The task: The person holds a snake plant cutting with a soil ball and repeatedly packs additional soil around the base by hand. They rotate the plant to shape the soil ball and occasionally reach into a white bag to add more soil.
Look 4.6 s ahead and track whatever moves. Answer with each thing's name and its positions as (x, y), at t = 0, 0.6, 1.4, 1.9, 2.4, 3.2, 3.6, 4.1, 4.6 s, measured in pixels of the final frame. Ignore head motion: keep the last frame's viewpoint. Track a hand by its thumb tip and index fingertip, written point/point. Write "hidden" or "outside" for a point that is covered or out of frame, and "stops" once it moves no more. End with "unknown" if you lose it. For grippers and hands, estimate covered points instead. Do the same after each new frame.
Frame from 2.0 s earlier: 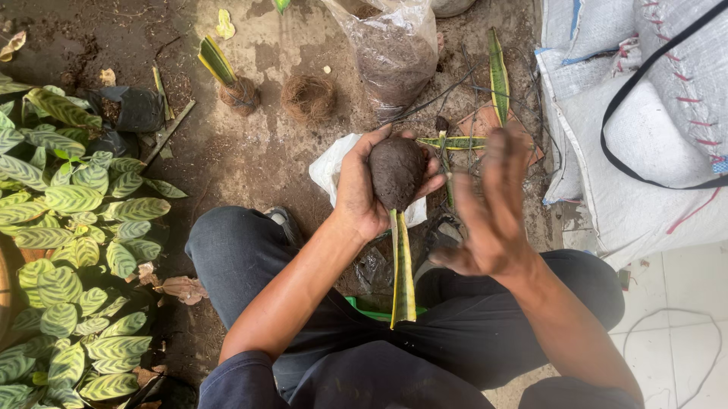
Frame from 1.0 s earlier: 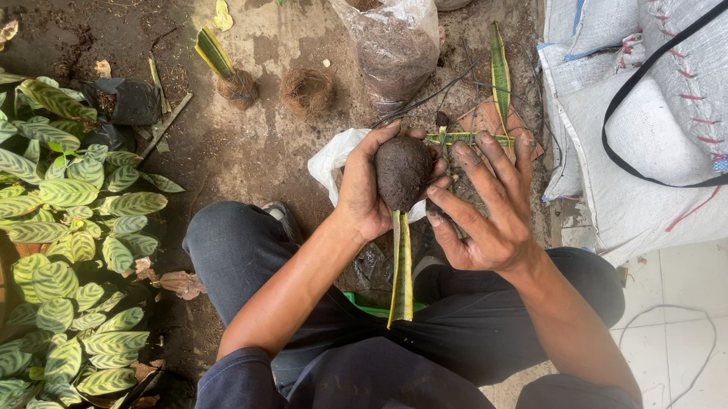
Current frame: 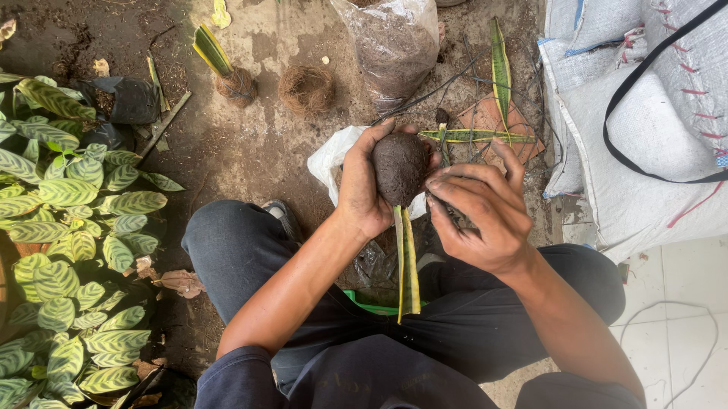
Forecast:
snake plant cutting with dark soil ball: (399, 172) (403, 171) (404, 174) (403, 171) (410, 171) stops
right hand: (429, 198)/(438, 188) (432, 197)/(440, 186) (427, 198)/(435, 188) (534, 165)/(529, 119) (424, 238)/(436, 153) (431, 250)/(427, 173) (419, 238)/(427, 169) (446, 235)/(494, 141) (448, 242)/(473, 153)

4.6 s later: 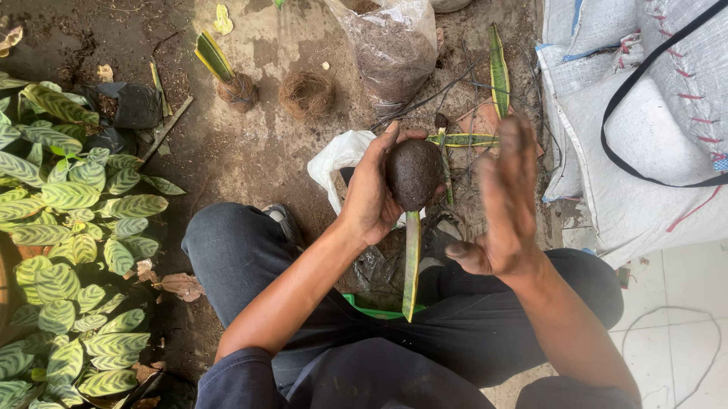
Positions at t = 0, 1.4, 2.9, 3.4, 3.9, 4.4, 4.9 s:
snake plant cutting with dark soil ball: (414, 176) (407, 182) (413, 189) (419, 196) (413, 193) (405, 187) (403, 188)
left hand: (389, 126)/(425, 138) (395, 131)/(421, 142) (401, 131)/(431, 157) (408, 138)/(438, 167) (413, 146)/(438, 150) (403, 133)/(431, 151) (405, 136)/(434, 151)
right hand: (446, 246)/(471, 157) (418, 244)/(455, 164) (434, 254)/(468, 170) (444, 242)/(480, 148) (438, 242)/(462, 149) (413, 247)/(430, 166) (411, 251)/(417, 176)

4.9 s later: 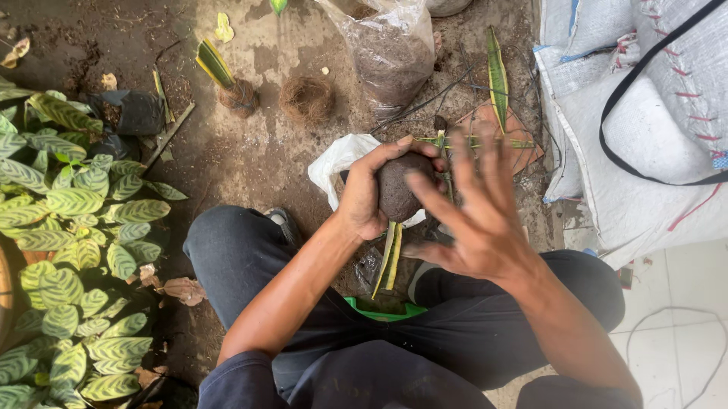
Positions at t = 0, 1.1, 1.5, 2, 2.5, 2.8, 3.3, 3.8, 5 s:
snake plant cutting with dark soil ball: (402, 190) (395, 177) (394, 176) (404, 174) (411, 173) (413, 172) (414, 172) (417, 174) (403, 184)
left hand: (403, 138)/(432, 153) (384, 127)/(419, 137) (383, 124)/(416, 133) (374, 121)/(417, 133) (374, 122)/(420, 131) (375, 125)/(416, 131) (380, 128)/(416, 131) (388, 131)/(419, 133) (393, 122)/(430, 142)
right hand: (411, 253)/(415, 178) (407, 249)/(436, 166) (400, 253)/(397, 184) (411, 246)/(443, 171) (439, 249)/(471, 169) (421, 246)/(429, 177) (433, 251)/(451, 173) (441, 247)/(471, 164) (408, 243)/(419, 170)

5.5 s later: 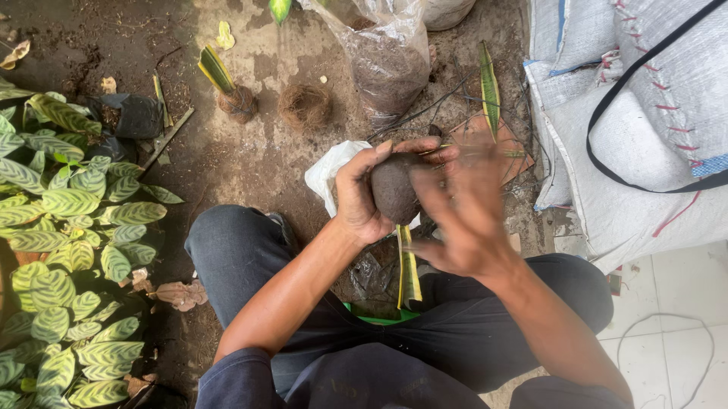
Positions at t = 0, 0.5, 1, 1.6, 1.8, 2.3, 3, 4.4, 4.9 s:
snake plant cutting with dark soil ball: (397, 191) (400, 192) (397, 186) (400, 187) (403, 187) (405, 186) (412, 184) (475, 170) (441, 189)
left hand: (383, 143)/(436, 142) (384, 147)/(443, 142) (385, 142)/(426, 140) (395, 140)/(419, 148) (389, 137)/(420, 147) (381, 135)/(423, 145) (387, 136)/(426, 145) (411, 135)/(446, 179) (417, 147)/(446, 150)
right hand: (411, 245)/(423, 171) (413, 246)/(444, 176) (426, 262)/(465, 190) (402, 247)/(403, 186) (410, 255)/(421, 182) (424, 264)/(436, 186) (417, 257)/(417, 188) (503, 157)/(500, 141) (459, 159)/(453, 147)

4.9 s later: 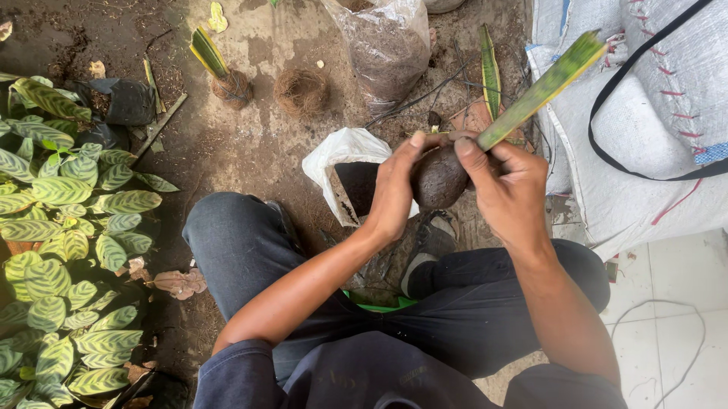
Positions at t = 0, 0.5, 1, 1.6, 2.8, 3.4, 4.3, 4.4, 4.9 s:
snake plant cutting with dark soil ball: (441, 177) (416, 173) (405, 170) (406, 162) (415, 147) (413, 157) (410, 171) (414, 171) (405, 166)
left hand: (417, 133)/(446, 137) (402, 127)/(451, 145) (380, 115)/(431, 133) (387, 112)/(433, 128) (367, 119)/(417, 105) (377, 117)/(428, 122) (369, 105)/(435, 138) (369, 99)/(437, 141) (382, 112)/(434, 132)
right hand: (460, 146)/(454, 134) (475, 192)/(523, 125) (404, 235)/(435, 156) (402, 231)/(436, 158) (435, 226)/(498, 150) (394, 212)/(447, 143) (395, 213)/(454, 143) (397, 213)/(459, 148) (419, 236)/(498, 153)

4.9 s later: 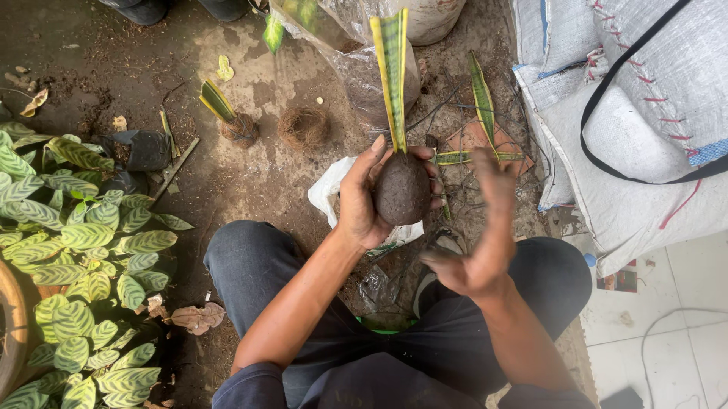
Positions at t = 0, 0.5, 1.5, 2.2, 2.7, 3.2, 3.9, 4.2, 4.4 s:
snake plant cutting with dark soil ball: (402, 189) (399, 202) (403, 203) (403, 198) (404, 198) (400, 202) (401, 217) stops
left hand: (375, 140)/(426, 155) (372, 143)/(429, 169) (389, 153)/(429, 176) (393, 158)/(427, 172) (394, 160)/(425, 171) (372, 160)/(426, 165) (382, 184)/(439, 183) (383, 187)/(439, 185) (376, 190)/(438, 195)
right hand: (418, 256)/(485, 170) (397, 257)/(430, 184) (390, 260)/(421, 196) (425, 273)/(495, 192) (405, 268)/(456, 213) (421, 262)/(443, 181) (404, 274)/(449, 215) (398, 268)/(457, 189) (443, 274)/(487, 186)

